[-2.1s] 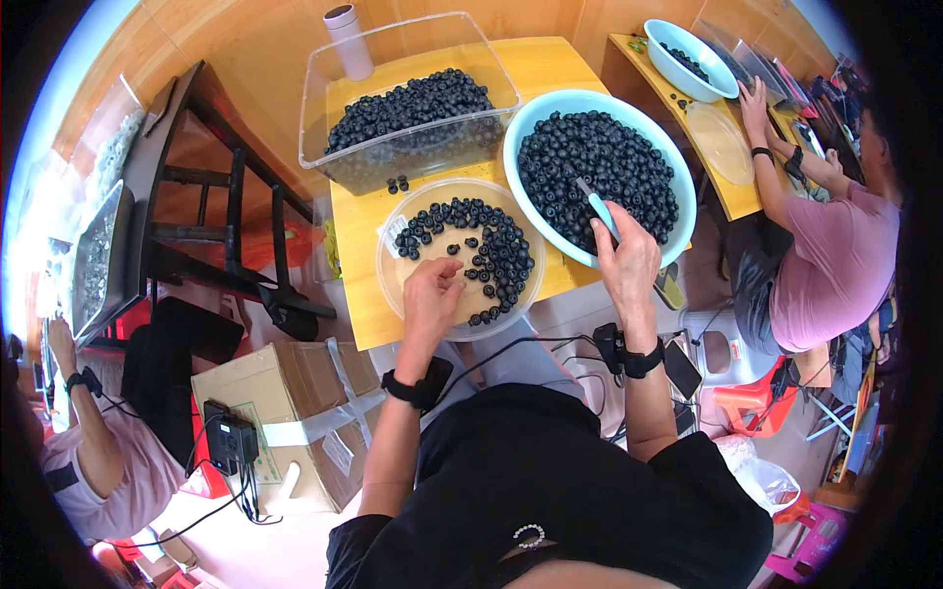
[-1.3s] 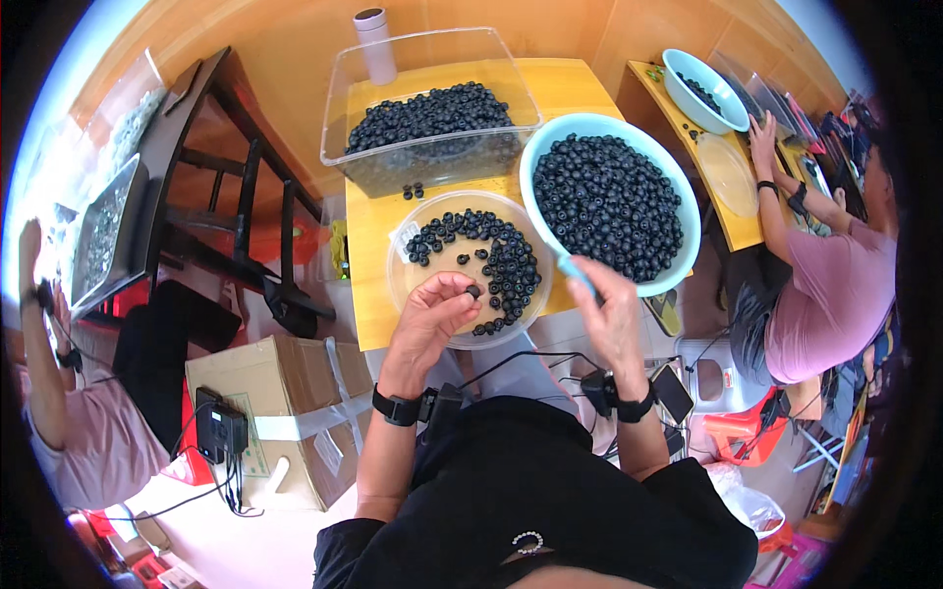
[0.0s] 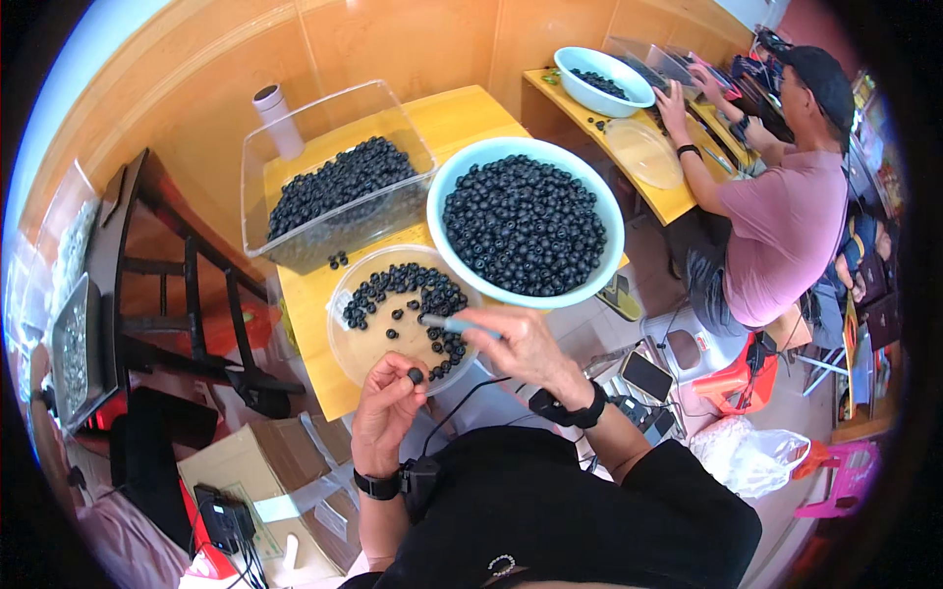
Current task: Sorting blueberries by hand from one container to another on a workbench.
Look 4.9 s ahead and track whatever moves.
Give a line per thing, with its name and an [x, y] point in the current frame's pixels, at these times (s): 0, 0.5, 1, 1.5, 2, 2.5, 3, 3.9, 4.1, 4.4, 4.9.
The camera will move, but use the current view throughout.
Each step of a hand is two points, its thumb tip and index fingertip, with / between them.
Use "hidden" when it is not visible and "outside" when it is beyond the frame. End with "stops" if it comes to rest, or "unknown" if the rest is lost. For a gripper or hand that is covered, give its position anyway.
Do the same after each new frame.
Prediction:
small knife with teal handle: [455, 325] [471, 340] [459, 364] [459, 364] [483, 343] [482, 327] [528, 266] [530, 267] [461, 330] [435, 364] [438, 345]
dark round berry: [415, 375] [424, 363] [434, 359] [435, 360] [446, 377] hidden hidden hidden hidden hidden hidden
dark round berry: [392, 334] [392, 334] [392, 334] [392, 334] [392, 334] [392, 334] [392, 333] [392, 342] [404, 353] [408, 359] [413, 374]
left hand: [405, 379]/[404, 365] [413, 365]/[412, 354] [418, 366]/[423, 349] [420, 368]/[423, 352] [435, 382]/[429, 355] [430, 365]/[424, 351] [401, 336]/[389, 325] [382, 350]/[383, 332] [393, 361]/[394, 339] [396, 365]/[398, 347] [401, 378]/[402, 364]
right hand: [468, 337]/[463, 321] [471, 349]/[466, 331] [472, 373]/[459, 352] [468, 375]/[462, 354] [483, 357]/[476, 333] [486, 342]/[478, 321] [533, 275]/[533, 260] [526, 274]/[526, 259] [476, 333]/[469, 319] [449, 368]/[441, 352] [453, 355]/[446, 341]

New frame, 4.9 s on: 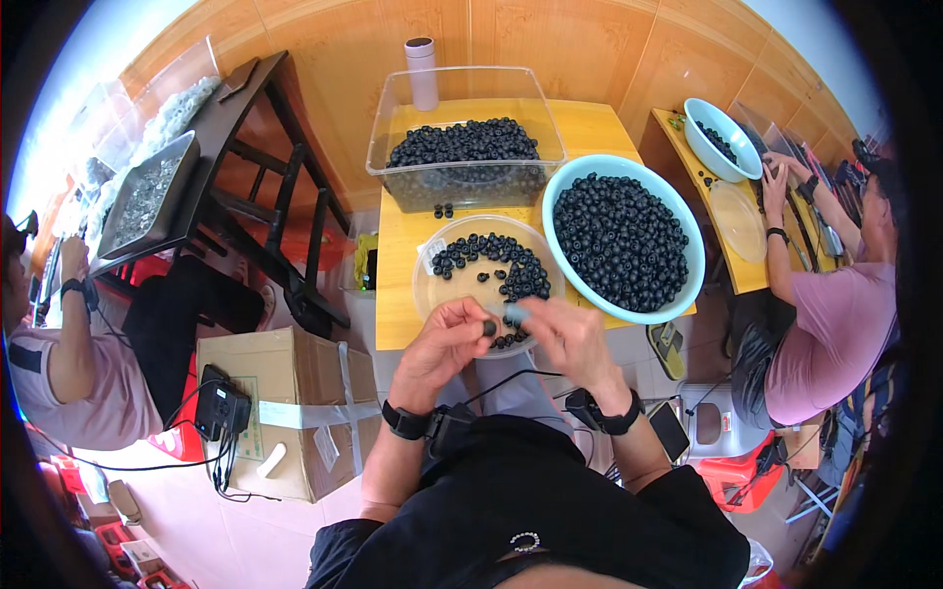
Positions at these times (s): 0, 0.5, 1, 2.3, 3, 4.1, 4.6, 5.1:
small knife with teal handle: [516, 314] [540, 309] [515, 326] [546, 297] [520, 322] [606, 246] [511, 275] [516, 278]
dark round berry: [489, 327] [490, 314] [494, 314] [475, 291] hidden hidden hidden hidden
left hand: [475, 328]/[480, 316] [477, 315]/[483, 305] [481, 315]/[486, 304] [464, 293]/[467, 284] [495, 338]/[499, 321] [396, 311]/[396, 300] [427, 314]/[416, 289] [403, 295]/[383, 275]
right hand: [526, 328]/[524, 313] [542, 313]/[536, 298] [528, 338]/[523, 316] [564, 324]/[558, 293] [510, 347]/[506, 339] [610, 281]/[613, 248] [523, 307]/[515, 280] [532, 291]/[536, 261]

